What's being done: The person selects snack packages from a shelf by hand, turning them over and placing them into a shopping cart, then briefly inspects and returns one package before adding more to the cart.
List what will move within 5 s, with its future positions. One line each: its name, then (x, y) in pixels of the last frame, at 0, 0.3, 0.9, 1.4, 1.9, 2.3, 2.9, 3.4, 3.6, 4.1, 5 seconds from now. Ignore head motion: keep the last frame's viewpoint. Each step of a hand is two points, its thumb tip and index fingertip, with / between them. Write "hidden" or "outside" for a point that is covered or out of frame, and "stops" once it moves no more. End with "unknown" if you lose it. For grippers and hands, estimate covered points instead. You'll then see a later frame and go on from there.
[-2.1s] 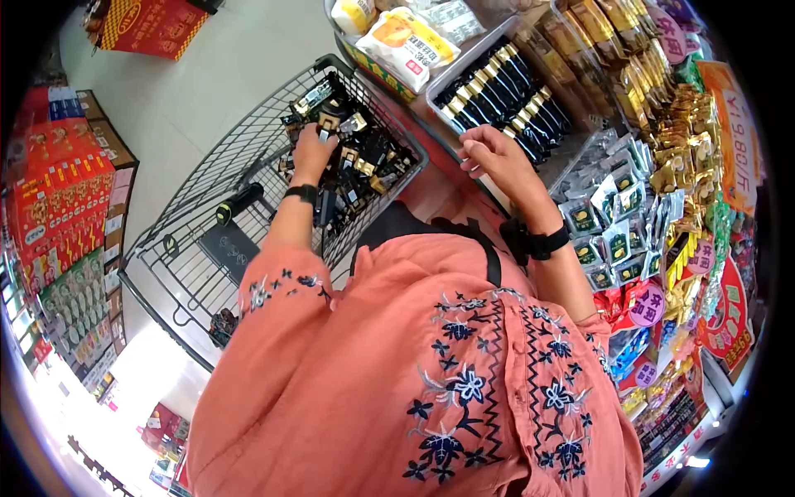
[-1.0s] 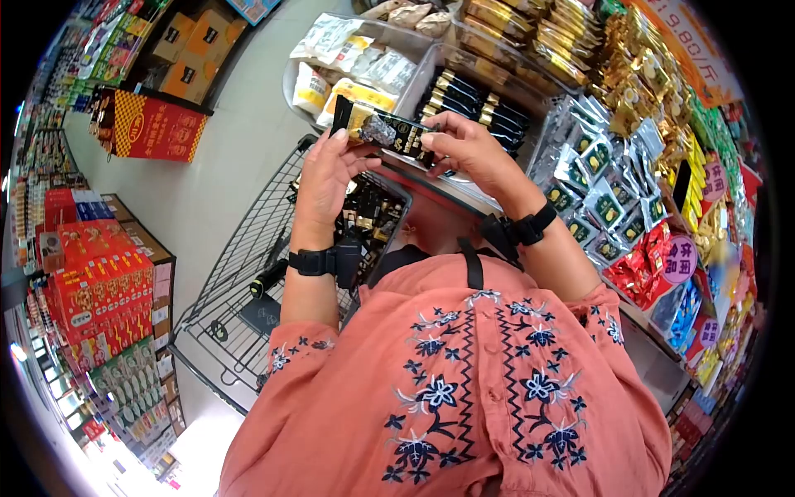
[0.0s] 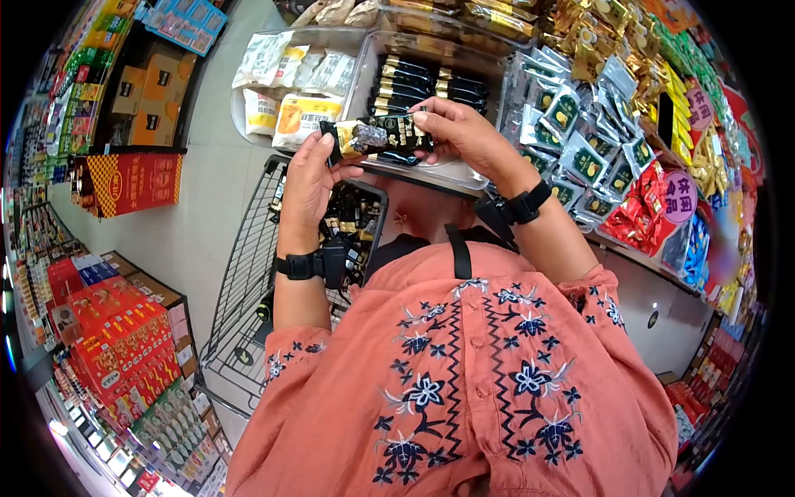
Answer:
black and gold snack package: (376, 137) (397, 128) (443, 135) (464, 148) (469, 152) (471, 151) (465, 148) (462, 155) (460, 157) (439, 162) hidden
left hand: (328, 136)/(341, 129) (357, 125)/(358, 112) (426, 148)/(427, 127) (435, 160)/(444, 144) (438, 157)/(448, 152) (437, 162)/(446, 154) (441, 152)/(436, 143) (437, 161)/(423, 166) (436, 160)/(422, 162) (379, 122)/(381, 120) (336, 190)/(340, 184)
right hand: (417, 114)/(411, 120) (436, 111)/(429, 109) (467, 125)/(466, 105) (485, 124)/(481, 111) (489, 126)/(485, 114) (490, 129)/(487, 119) (483, 135)/(480, 126) (477, 136)/(474, 128) (474, 137)/(468, 130) (429, 150)/(425, 152) (433, 167)/(431, 156)

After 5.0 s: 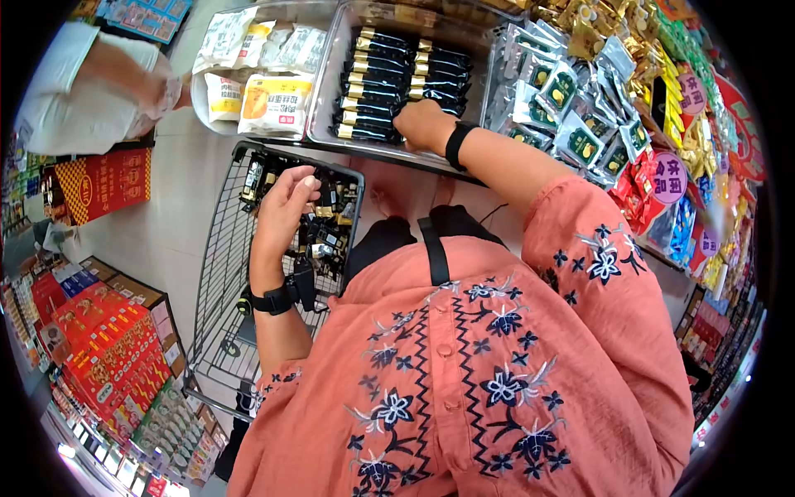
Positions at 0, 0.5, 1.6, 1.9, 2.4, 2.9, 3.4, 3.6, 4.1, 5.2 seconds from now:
left hand: (310, 179)/(314, 171) (327, 166)/(330, 158) (321, 165)/(324, 158) (316, 169)/(320, 162) (317, 175)/(319, 169) (319, 178)/(320, 170) (318, 177)/(320, 172) (317, 178)/(318, 172) stops
right hand: (415, 146)/(412, 134) (414, 137)/(412, 131) (444, 135)/(442, 136) (444, 126)/(440, 122) (438, 140)/(436, 140) (436, 115)/(439, 118) (443, 121)/(445, 125) (440, 122)/(440, 125) (441, 106)/(441, 106) (443, 91)/(442, 90)

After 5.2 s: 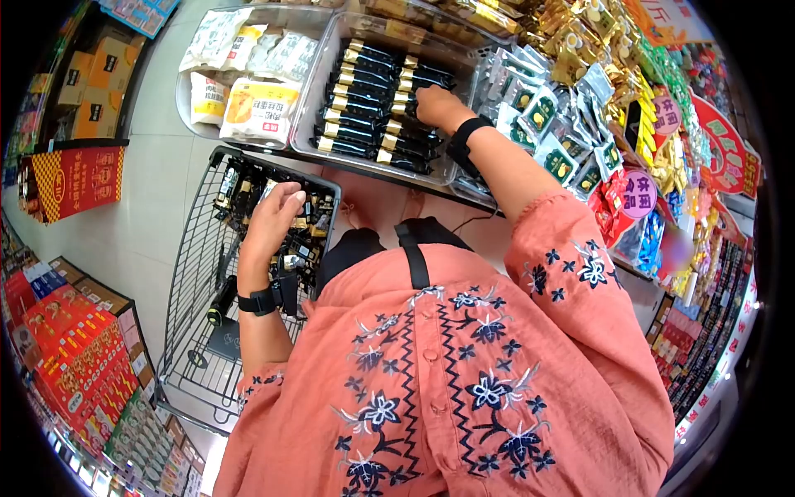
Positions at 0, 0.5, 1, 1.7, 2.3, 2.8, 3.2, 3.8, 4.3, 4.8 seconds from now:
left hand: (299, 195)/(301, 189) (301, 194)/(302, 189) (303, 190)/(304, 184) (307, 197)/(307, 190) (289, 148)/(289, 140) (305, 167)/(305, 162) (302, 159)/(300, 152) (309, 166)/(308, 162) (311, 163)/(310, 161) (307, 169)/(306, 164)
right hand: (425, 108)/(424, 107) (422, 118)/(422, 118) (418, 104)/(418, 106) (412, 113)/(400, 105) (402, 111)/(402, 110) (398, 127)/(380, 118) (402, 101)/(402, 102) (406, 115)/(396, 111) (411, 113)/(403, 111) (410, 87)/(406, 83)

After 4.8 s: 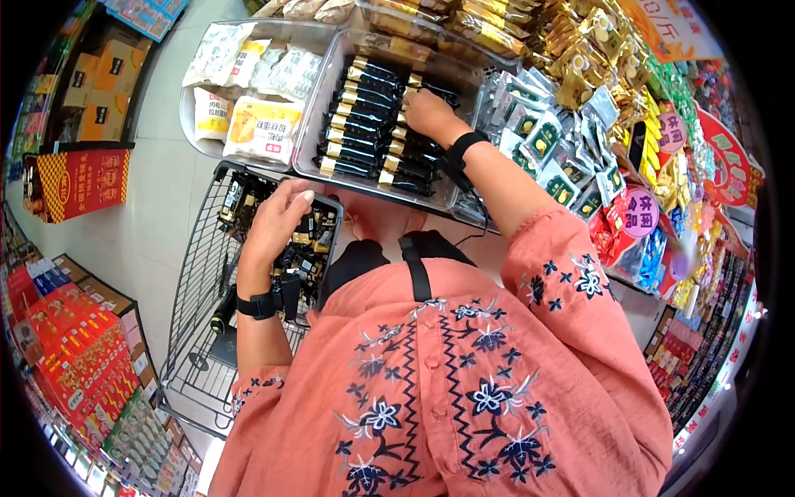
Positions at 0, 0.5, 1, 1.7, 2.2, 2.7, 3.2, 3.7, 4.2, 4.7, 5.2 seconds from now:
left hand: (309, 195)/(308, 187) (311, 169)/(316, 157) (361, 107)/(365, 106) (362, 123)/(364, 119) (360, 143)/(358, 141) (399, 158)/(401, 154) (412, 147)/(418, 136) (420, 123)/(430, 109) (429, 121)/(433, 103) (431, 126)/(434, 108) (433, 108)/(437, 92)
right hand: (413, 108)/(409, 103) (399, 97)/(390, 87) (397, 119)/(390, 109) (399, 148)/(390, 142) (400, 189)/(398, 186) (401, 202)/(410, 192) (399, 197)/(409, 189) (404, 191)/(411, 182) stops

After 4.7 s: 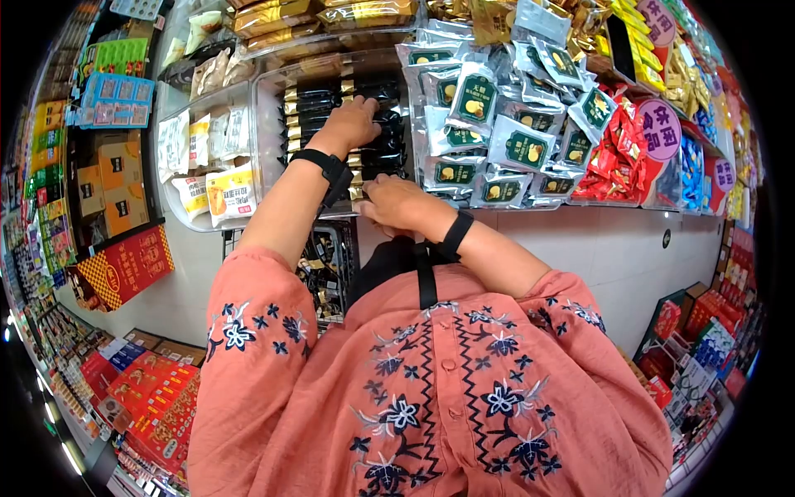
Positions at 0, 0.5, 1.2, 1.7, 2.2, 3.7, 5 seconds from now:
black and gold snack package: hidden hidden hidden hidden hidden (299, 285) (222, 297)
left hand: (376, 127)/(374, 106) (371, 107)/(369, 89) (372, 95)/(370, 75) (379, 96)/(374, 80) (388, 99)/(374, 89) (316, 284)/(304, 282) (211, 335)/(196, 310)
right hand: (358, 206)/(371, 193) (358, 204)/(371, 192) (355, 203)/(366, 190) (357, 205)/(366, 190) (356, 208)/(365, 192) (310, 193)/(313, 192) (264, 296)/(214, 258)

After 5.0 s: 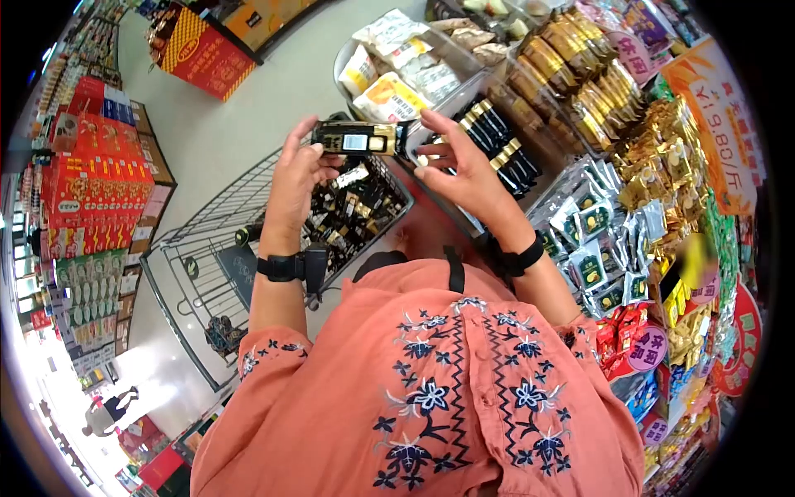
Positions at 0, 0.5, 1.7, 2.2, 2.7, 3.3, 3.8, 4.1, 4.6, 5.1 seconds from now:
black and gold snack package: (360, 138) (458, 138) (509, 121) (525, 105) (542, 145) (546, 151) stops
left hand: (319, 146)/(318, 121) (410, 147)/(407, 108) (491, 113)/(494, 106) (516, 123)/(512, 100) (536, 142)/(547, 141) (538, 147)/(546, 143) (535, 152)/(544, 149) (539, 133)/(548, 129) (529, 139)/(535, 138) (527, 143)/(535, 142)
right hand: (424, 172)/(426, 114) (501, 170)/(504, 120) (551, 147)/(509, 151) (516, 182)/(502, 182) (512, 192)/(502, 193) (498, 198)/(490, 202) (500, 189)/(496, 187) (512, 170)/(514, 167) (516, 161)/(526, 160) (516, 165)/(521, 162)

